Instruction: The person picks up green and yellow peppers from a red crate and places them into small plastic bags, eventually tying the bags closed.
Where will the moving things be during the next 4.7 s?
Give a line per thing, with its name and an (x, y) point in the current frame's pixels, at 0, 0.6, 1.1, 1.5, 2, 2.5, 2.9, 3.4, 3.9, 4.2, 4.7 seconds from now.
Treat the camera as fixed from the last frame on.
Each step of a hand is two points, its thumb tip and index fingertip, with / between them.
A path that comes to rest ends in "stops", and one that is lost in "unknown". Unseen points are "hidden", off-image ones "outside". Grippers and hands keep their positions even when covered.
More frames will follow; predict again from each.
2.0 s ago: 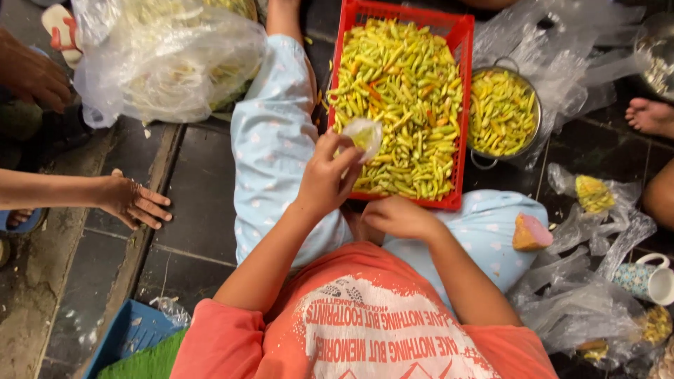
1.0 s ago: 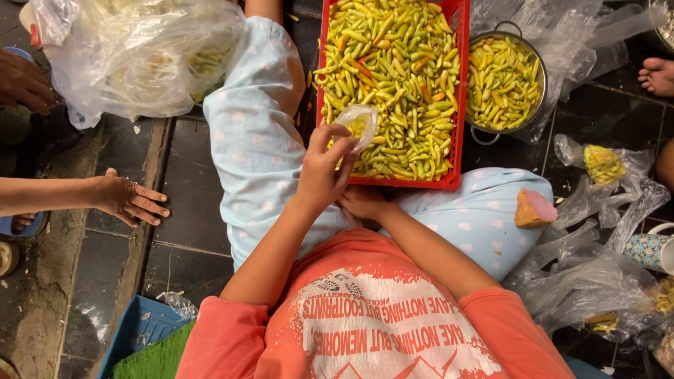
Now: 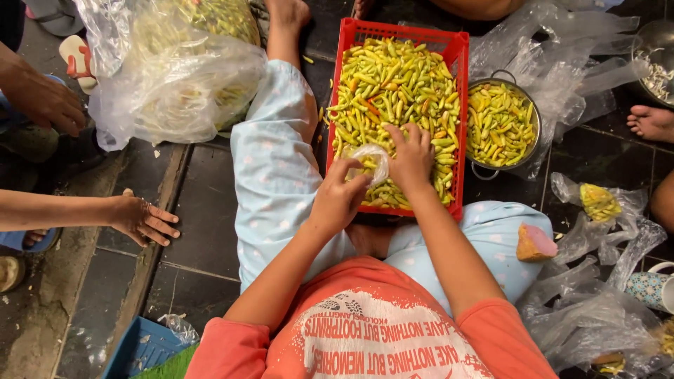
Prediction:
small clear plastic bag: (370, 165) (373, 155) (388, 154) (381, 154) (381, 153) (380, 147) (376, 149) (385, 150) (383, 156) (379, 158) (375, 154)
handful of yellow-green peppers: hidden (433, 136) (414, 131) (389, 152) hidden hidden hidden hidden hidden hidden hidden
handful of yellow-green peppers: hidden hidden hidden hidden hidden hidden (427, 155) (412, 143) (387, 154) hidden hidden
left hand: (365, 184)/(370, 182) (367, 176)/(373, 173) (383, 175)/(387, 175) (384, 175)/(388, 175) (383, 177)/(386, 175) (377, 171)/(383, 168) (375, 172)/(379, 171) (384, 174)/(387, 173) (386, 177)/(389, 177) (383, 177)/(386, 177) (370, 175)/(379, 172)
right hand: (383, 150)/(387, 129) (433, 111)/(433, 110) (399, 137)/(402, 129) (389, 161)/(375, 144) (388, 161)/(383, 140) (386, 164)/(400, 143) (424, 137)/(424, 130) (402, 146)/(400, 140) (391, 165)/(377, 143) (391, 159)/(373, 145) (408, 146)/(437, 129)

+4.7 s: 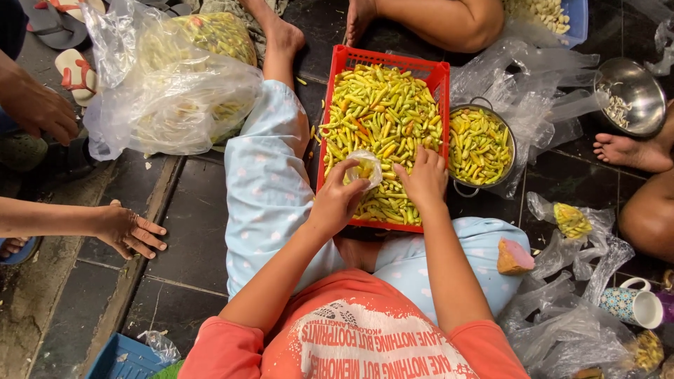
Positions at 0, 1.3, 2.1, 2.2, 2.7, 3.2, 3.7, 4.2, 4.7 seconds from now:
handful of yellow-green peppers: hidden hidden (412, 164) (412, 159) (412, 156) (414, 143) (384, 161) (380, 163) hidden
left hand: (359, 189)/(367, 186) (360, 187)/(366, 183) (362, 183)/(368, 182) (365, 183)/(371, 182) (364, 181)/(363, 183) (373, 187)/(370, 187) (373, 187)/(372, 188) (373, 189)/(383, 184) (365, 185)/(365, 187)
right hand: (394, 163)/(421, 148) (366, 185)/(382, 161) (417, 143)/(407, 140) (425, 138)/(407, 138) (421, 137)/(411, 139) (430, 113)/(411, 122) (394, 140)/(385, 146) (398, 143)/(387, 153) (366, 182)/(370, 165)

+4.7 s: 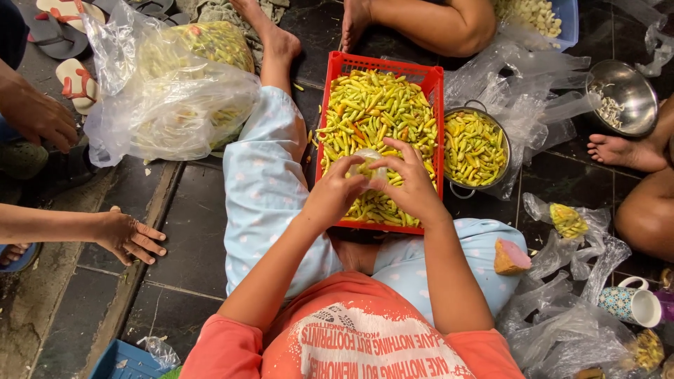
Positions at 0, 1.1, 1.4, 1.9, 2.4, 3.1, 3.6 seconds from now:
small clear plastic bag: (366, 168) (366, 251) (337, 281) (368, 221) (388, 222) (372, 253) (380, 222)
left hand: (365, 186)/(365, 188) (367, 257)/(364, 271) (367, 264)/(356, 270) (357, 229)/(371, 232) (373, 243)/(368, 243) (371, 239)/(370, 239) (364, 231)/(378, 223)
right hand: (366, 183)/(370, 166) (532, 159)/(517, 170) (366, 271)/(363, 248) (351, 259)/(354, 253) (382, 248)/(381, 246) (375, 235)/(368, 231) (381, 223)/(379, 214)

